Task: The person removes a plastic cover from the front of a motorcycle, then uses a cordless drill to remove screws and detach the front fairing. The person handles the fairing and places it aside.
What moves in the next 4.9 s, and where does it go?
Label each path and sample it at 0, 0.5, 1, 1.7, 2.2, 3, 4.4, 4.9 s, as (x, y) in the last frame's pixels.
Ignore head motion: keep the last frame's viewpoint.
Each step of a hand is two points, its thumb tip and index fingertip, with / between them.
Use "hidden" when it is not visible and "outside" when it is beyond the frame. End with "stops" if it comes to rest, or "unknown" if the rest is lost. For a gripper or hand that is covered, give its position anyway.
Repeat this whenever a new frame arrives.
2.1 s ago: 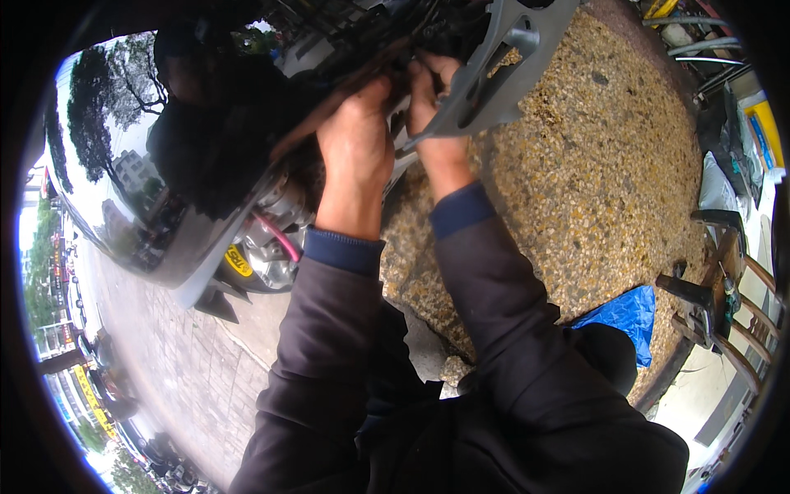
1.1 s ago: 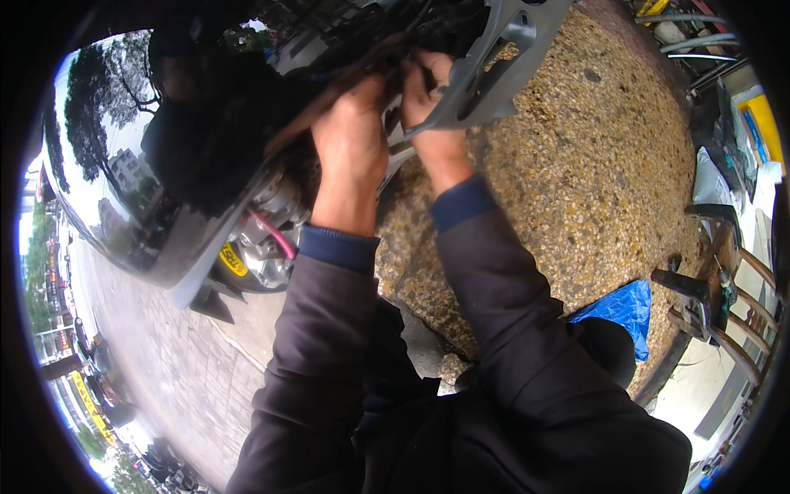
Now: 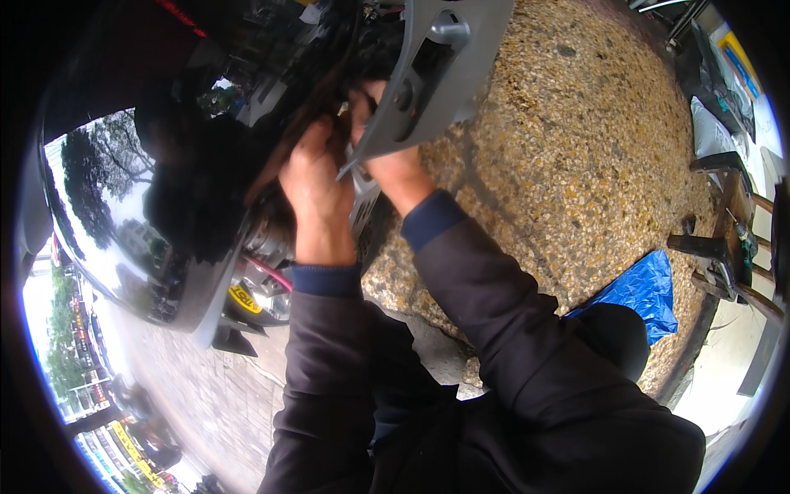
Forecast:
left hand: (315, 120)/(321, 99) (316, 121)/(320, 98) (319, 118)/(316, 95) (329, 118)/(324, 99) (319, 150)/(328, 128) (366, 302)/(375, 293) (114, 395)/(115, 397) (85, 300)/(85, 302)
right hand: (351, 97)/(358, 88) (344, 100)/(353, 97) (346, 92)/(356, 87) (348, 102)/(357, 90) (347, 137)/(344, 134) (380, 292)/(370, 295) (146, 368)/(157, 372) (96, 274)/(103, 278)

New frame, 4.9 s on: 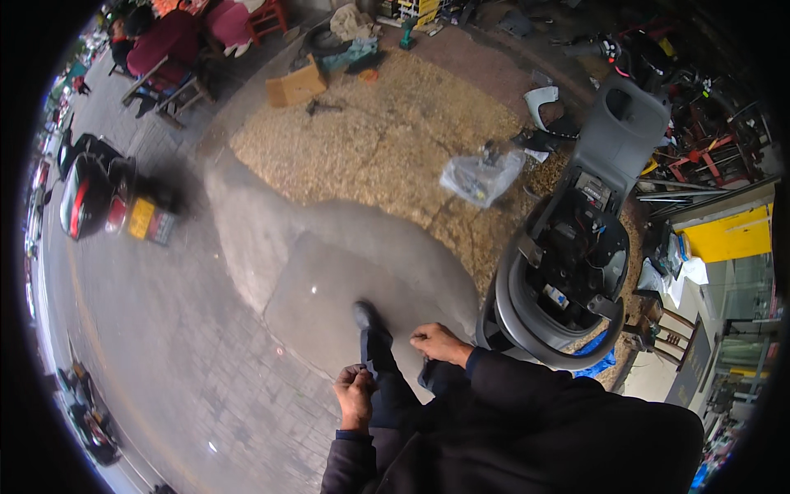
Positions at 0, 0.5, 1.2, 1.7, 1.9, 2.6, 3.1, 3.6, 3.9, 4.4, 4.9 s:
left hand: (363, 368)/(364, 370) (312, 276)/(312, 277) (367, 210)/(367, 214) (372, 165)/(369, 170) (372, 161)/(368, 163) (398, 178)/(396, 181) (390, 169)/(388, 170) (389, 158)/(386, 160) (395, 154)/(390, 161) (419, 191)/(415, 194) (513, 326)/(511, 325)
right hand: (412, 342)/(413, 344) (404, 282)/(403, 289) (427, 236)/(424, 246) (418, 233)/(411, 239) (408, 230)/(402, 234) (429, 258)/(421, 261) (417, 262)/(408, 267) (403, 262)/(394, 265) (407, 264)/(398, 266) (419, 309)/(410, 310) (417, 411)/(412, 405)

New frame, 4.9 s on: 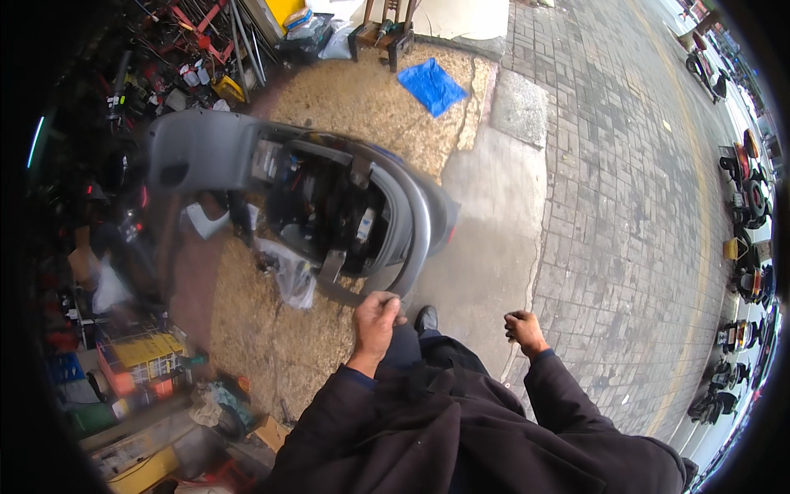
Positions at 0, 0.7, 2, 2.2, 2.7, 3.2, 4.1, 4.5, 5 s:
teal cordless drill: (386, 28) (386, 28) (386, 28) (386, 28) (392, 28) (361, 24) (347, 93) (361, 98) (360, 104)
left hand: (394, 301)/(395, 300) (474, 180)/(475, 180) (400, 71)/(402, 75) (400, 79)/(404, 84) (375, 104)/(376, 106) (361, 109)/(362, 109) (358, 141)/(360, 139) (363, 154)/(364, 150) (361, 156)/(361, 153)
right hand: (506, 317)/(503, 319) (542, 200)/(539, 206) (428, 37)/(431, 37) (407, 29)/(408, 26) (404, 23)/(405, 21) (369, 25)/(363, 20) (357, 84)/(353, 94) (371, 93)/(365, 100) (371, 99)/(368, 104)

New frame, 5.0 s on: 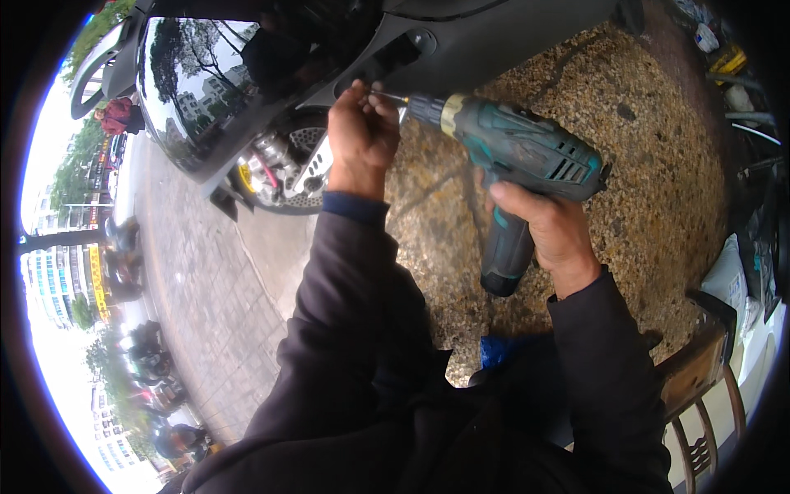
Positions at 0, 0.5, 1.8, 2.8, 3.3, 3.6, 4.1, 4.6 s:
gray plastic fairing panel: (475, 40) (475, 40) (435, 76) (455, 40) (450, 34) (449, 32) (440, 29) (447, 31)
teal cordless drill: (518, 151) (478, 163) (477, 157) (451, 174) (450, 174) (450, 167) (449, 162) (458, 184)
left hand: (355, 84)/(361, 85) (362, 82)/(363, 80) (335, 83)/(330, 74) (365, 91)/(356, 81) (371, 93)/(363, 85) (369, 94)/(368, 86) (365, 96)/(362, 85) (367, 107)/(364, 81)
right hand: (497, 187)/(493, 167) (457, 191)/(457, 173) (450, 183)/(449, 166) (441, 216)/(433, 189) (445, 207)/(451, 171) (445, 202)/(453, 169) (444, 198)/(446, 171) (454, 206)/(451, 190)

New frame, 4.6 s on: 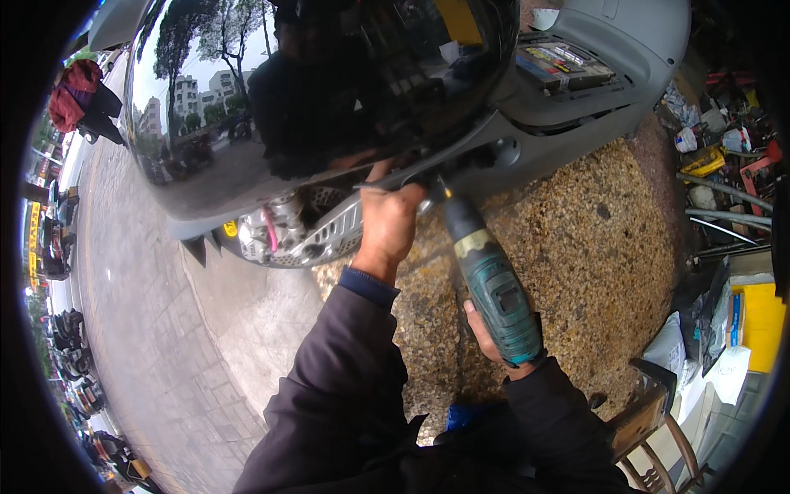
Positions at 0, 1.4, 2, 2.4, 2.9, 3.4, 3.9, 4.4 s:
gray plastic fairing panel: (543, 151) (541, 145) (527, 144) stops
teal cordless drill: (496, 294) (526, 316) (552, 311) (484, 312) (485, 305) stops
left hand: (418, 190)/(415, 153) (401, 149)/(388, 136) (397, 146)/(377, 128) (399, 153)/(386, 140) (414, 162)/(408, 151) (411, 174)/(396, 157) (402, 170)/(387, 152) (399, 153)/(380, 138)
right hand: (468, 302)/(473, 289) (508, 315)/(499, 311) (524, 337)/(521, 309) (468, 321)/(466, 326) (527, 161)/(542, 150) (499, 138)/(517, 135) (496, 135)/(513, 131) (524, 126)/(536, 130)

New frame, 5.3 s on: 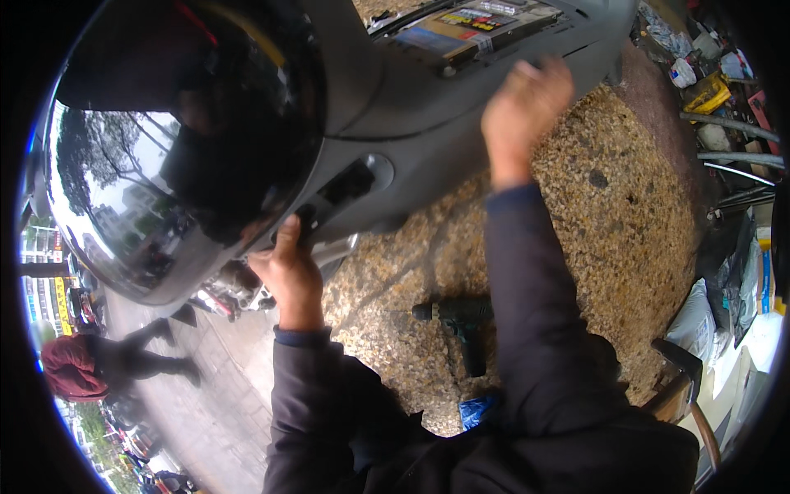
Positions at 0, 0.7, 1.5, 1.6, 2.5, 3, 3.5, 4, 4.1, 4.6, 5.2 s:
gray plastic fairing panel: (438, 148) (450, 148) (450, 152) (440, 152) (441, 149) (482, 154) (497, 158) (487, 159) (481, 158) (487, 187) (464, 187)
left hand: (287, 215)/(272, 197) (296, 207)/(294, 204) (310, 221)/(313, 209) (303, 221)/(303, 204) (403, 206)/(422, 190) (436, 167)/(471, 150) (438, 174)/(461, 155) (429, 181)/(453, 160) (431, 181)/(455, 163) (427, 185)/(448, 169) (428, 187)/(440, 177)
right hand: (523, 64)/(546, 56) (547, 108)/(543, 105) (524, 145)/(494, 128) (518, 146)/(491, 130) (517, 141)/(498, 147) (513, 167)/(511, 162) (518, 169)/(524, 153) (513, 175)/(516, 158) (512, 178)/(517, 160) (525, 179)/(533, 159) (509, 168)/(531, 95)

